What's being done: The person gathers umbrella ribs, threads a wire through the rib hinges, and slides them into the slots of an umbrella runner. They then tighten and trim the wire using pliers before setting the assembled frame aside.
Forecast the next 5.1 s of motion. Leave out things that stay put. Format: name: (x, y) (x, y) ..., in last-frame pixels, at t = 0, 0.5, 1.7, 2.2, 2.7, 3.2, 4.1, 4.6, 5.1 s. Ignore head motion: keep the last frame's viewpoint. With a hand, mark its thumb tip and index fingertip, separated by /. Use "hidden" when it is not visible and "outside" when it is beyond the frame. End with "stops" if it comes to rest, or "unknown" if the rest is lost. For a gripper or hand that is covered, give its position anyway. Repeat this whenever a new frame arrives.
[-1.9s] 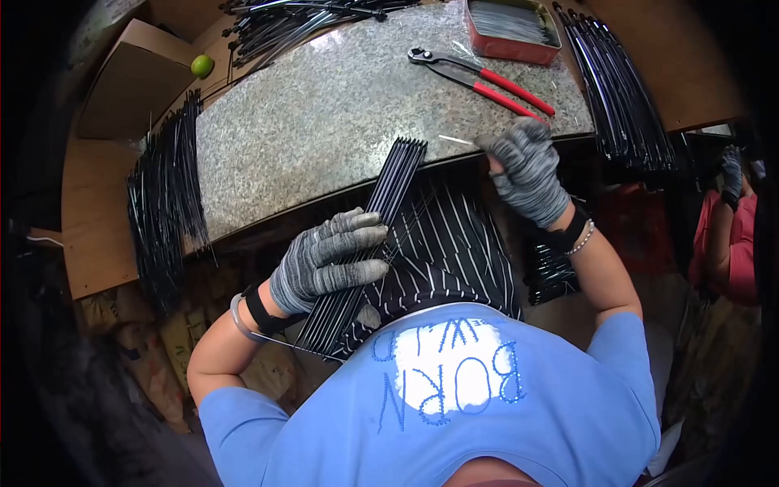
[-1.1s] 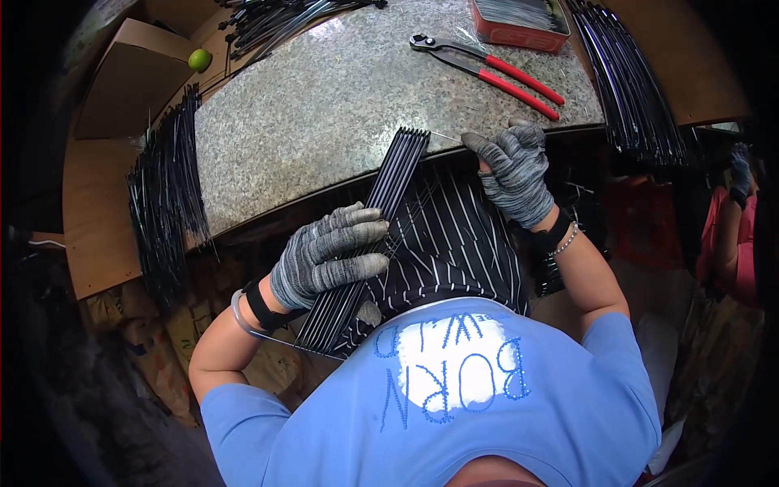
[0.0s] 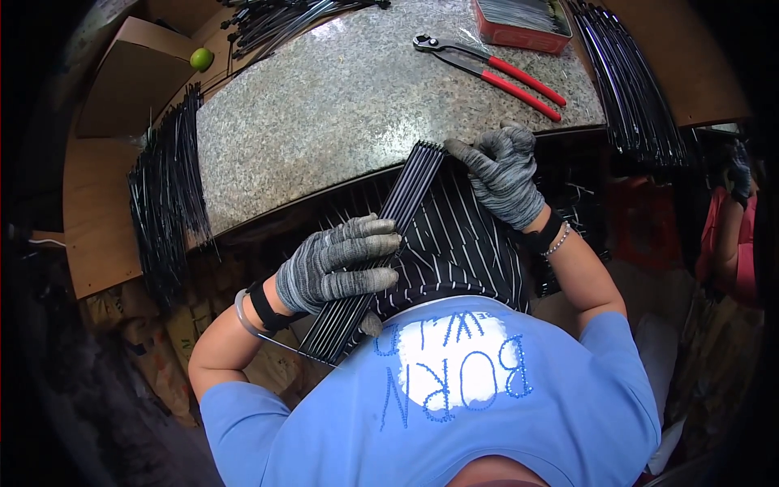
bundle of black umbrella ribs: (375, 250) (324, 280) (478, 107) (398, 167) (384, 150) (376, 148) (379, 135) (379, 151) (370, 153)
thin silver wire: (438, 146) (454, 194) (440, 25) (374, 78) (350, 54) (330, 72) (389, 57) (386, 67) (365, 68)
umbrella shaft with black runner: hidden hidden (91, 199) (270, 226) (296, 223) (308, 222) (354, 173) (371, 181) (368, 177)
left hand: (371, 329)/(397, 280) (390, 332)/(420, 256) unknown
right hand: (479, 165)/(450, 146) (461, 209)/(453, 126) (453, 160)/(427, 139) (372, 217)/(364, 196) (371, 205)/(361, 193) (361, 193)/(349, 171) (372, 164)/(366, 133) (382, 151)/(379, 139) (372, 153)/(382, 138)

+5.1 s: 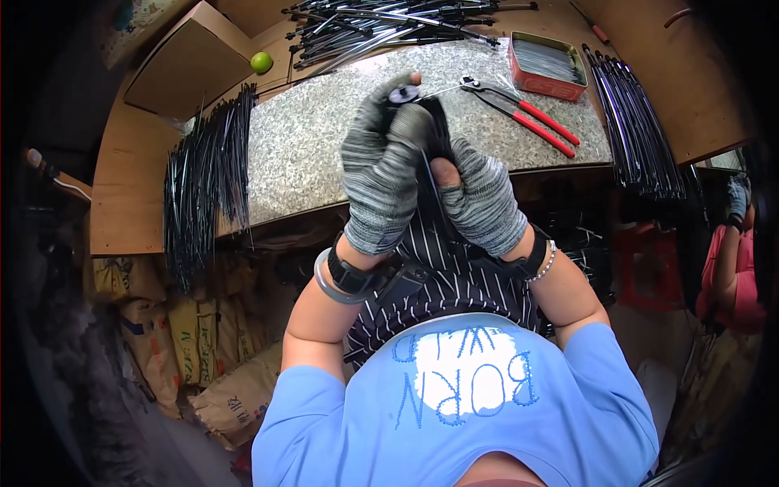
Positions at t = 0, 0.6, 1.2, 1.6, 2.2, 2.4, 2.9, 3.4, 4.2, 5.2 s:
bundle of black umbrella ribs: (432, 158) (436, 168) (430, 167) (432, 173) (427, 174) (400, 175) (403, 187) (360, 163) (363, 172) (378, 171)
thin silver wire: (438, 94) (445, 100) (444, 100) (445, 106) (436, 117) (390, 110) (419, 162) (379, 142) (382, 152) (392, 153)
umbrella shaft with black runner: (428, 177) (433, 183) (432, 183) (434, 187) (433, 189) (407, 185) (401, 177) (358, 154) (361, 162) (376, 160)
red-handled pliers: (517, 110) (517, 110) (517, 110) (517, 110) (517, 110) (517, 110) (517, 110) (512, 102) (468, 199) (471, 185)
left hand: (422, 110)/(424, 78) (409, 125)/(411, 97) (388, 118)/(408, 89) (378, 113)/(418, 92) (363, 115)/(416, 97) (316, 120)/(394, 85) (441, 162)/(442, 145) (392, 136)/(401, 122) (414, 154)/(410, 128) (414, 144)/(423, 126)
right hand: (429, 162)/(435, 154) (445, 164)/(446, 149) (443, 167)/(443, 152) (451, 169)/(444, 152) (436, 162)/(432, 136) (419, 227)/(413, 198) (428, 200)/(449, 117) (534, 146)/(540, 128) (508, 274)/(497, 210) (520, 226)/(502, 186)

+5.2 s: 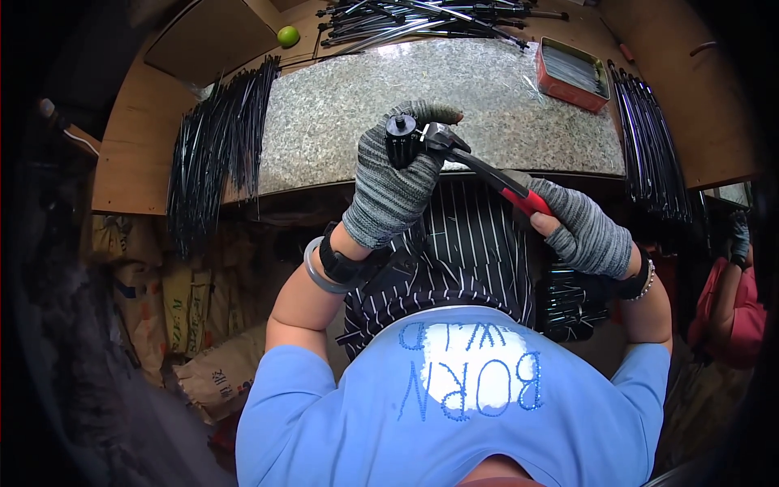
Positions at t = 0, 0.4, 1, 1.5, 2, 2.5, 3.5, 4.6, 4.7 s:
bundle of black umbrella ribs: (402, 150) (422, 152) (514, 107) (467, 72) (485, 81) (482, 90) (480, 83) stops
umbrella shaft with black runner: (402, 139) (424, 142) (584, 113) (455, 14) (484, 11) (493, 17) (464, 16) stops
red-handled pliers: (493, 175) (521, 166) (597, 128) stops
left hand: (442, 128)/(452, 112) (453, 136)/(465, 111) (395, 97)/(450, 104) (486, 44)/(465, 3) (491, 39)/outside (507, 19)/outside (470, 29)/outside (485, 33)/outside (484, 33)/outside
right hand: (535, 223)/(521, 182) (555, 204)/(565, 189) (560, 93)/(523, 51) (441, 106)/(450, 53) (509, 55)/(502, 23) (500, 58)/(508, 25) (484, 79)/(502, 64) (484, 97)/(496, 57) (485, 98)/(496, 58)

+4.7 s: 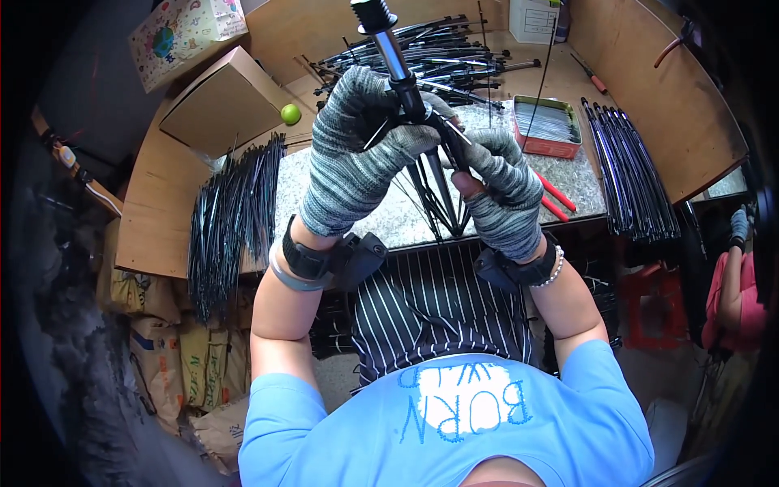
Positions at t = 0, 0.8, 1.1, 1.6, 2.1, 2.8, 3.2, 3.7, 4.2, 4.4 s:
bundle of black umbrella ribs: (438, 177) (435, 180) (438, 185) (459, 180) (462, 183) (466, 181) (464, 176) (456, 174) (409, 187) (405, 223)
umbrella shaft with black runner: (419, 122) (422, 107) (428, 105) (445, 125) (451, 126) (464, 113) (445, 117) (437, 119) (389, 163) (388, 201)
left hand: (434, 140)/(406, 102) (437, 127)/(405, 90) (458, 119)/(425, 81) (431, 146)/(303, 44) (457, 159)/(457, 88) (468, 129)/(474, 81) (483, 131)/(469, 84) (474, 130)/(458, 80) (442, 168)/(432, 123) (446, 212)/(450, 187)
right hand: (450, 183)/(452, 150) (448, 168)/(449, 130) (442, 169)/(447, 117) (463, 172)/(448, 128) (475, 172)/(457, 143) (468, 171)/(476, 151) (459, 174)/(465, 150) (456, 181)/(464, 152) (436, 256)/(451, 203) (432, 287)/(437, 232)

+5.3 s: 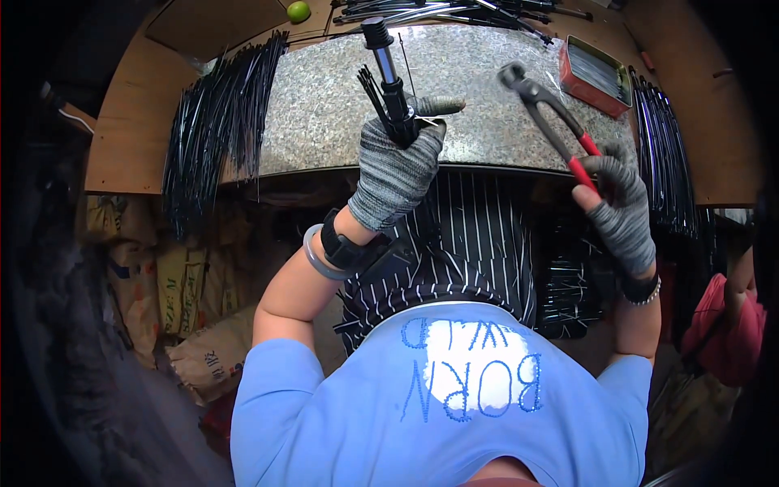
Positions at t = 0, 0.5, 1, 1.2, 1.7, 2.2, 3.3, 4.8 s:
bundle of black umbrella ribs: (397, 129) (399, 124) (404, 141) (407, 145) (407, 137) (418, 140) (522, 204) hidden
umbrella shaft with black runner: (398, 112) (401, 107) (409, 125) (414, 130) (412, 119) (422, 122) (529, 220) hidden
red-handled pliers: (557, 125) (523, 157) (501, 187) (504, 201) (496, 188) (504, 181) (551, 113) (551, 113)
left hand: (446, 124)/(450, 108) (445, 125)/(457, 114) (453, 139)/(464, 133) (454, 144)/(461, 141) (454, 140)/(464, 136) (465, 146)/(476, 147) (536, 225)/(579, 224) (315, 180)/(318, 105)
right hand: (574, 190)/(581, 161) (563, 209)/(572, 180) (525, 259)/(536, 207) (547, 276)/(537, 234) (530, 269)/(511, 214) (538, 222)/(524, 193) (588, 184)/(492, 185) (642, 191)/(656, 169)

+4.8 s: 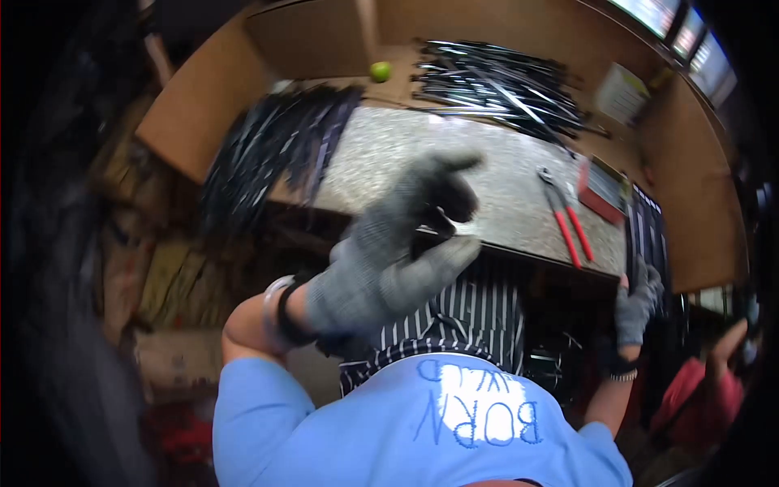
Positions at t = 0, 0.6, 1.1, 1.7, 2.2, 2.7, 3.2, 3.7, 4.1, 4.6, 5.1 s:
red-handled pliers: (564, 213) (564, 213) (564, 213) (577, 203) (580, 204) (584, 205) (590, 206) stops
bundle of black umbrella ribs: hidden (233, 158) (246, 134) (241, 92) (422, 71) (533, 169) (488, 222) (508, 174) (518, 147) (530, 161) (536, 162)
left hand: (442, 219)/(450, 170) (261, 136)/(239, 128) (260, 118)/(247, 106) (238, 79)/(232, 75) (439, 64)/(443, 42) (486, 228)/(483, 223) (474, 270)/(469, 298) (487, 277)/(476, 293) (488, 172)/(487, 132) (527, 127)/(526, 72) (522, 130)/(522, 81)
right hand: (625, 278)/(639, 259) (515, 252)/(517, 232) (499, 243)/(500, 224) (583, 223)/(587, 208) (518, 164)/(528, 95) (563, 76)/(543, 80) (533, 190)/(545, 175) (503, 220)/(489, 223) (528, 235)/(509, 217) (524, 261)/(500, 247) (538, 249)/(515, 238)

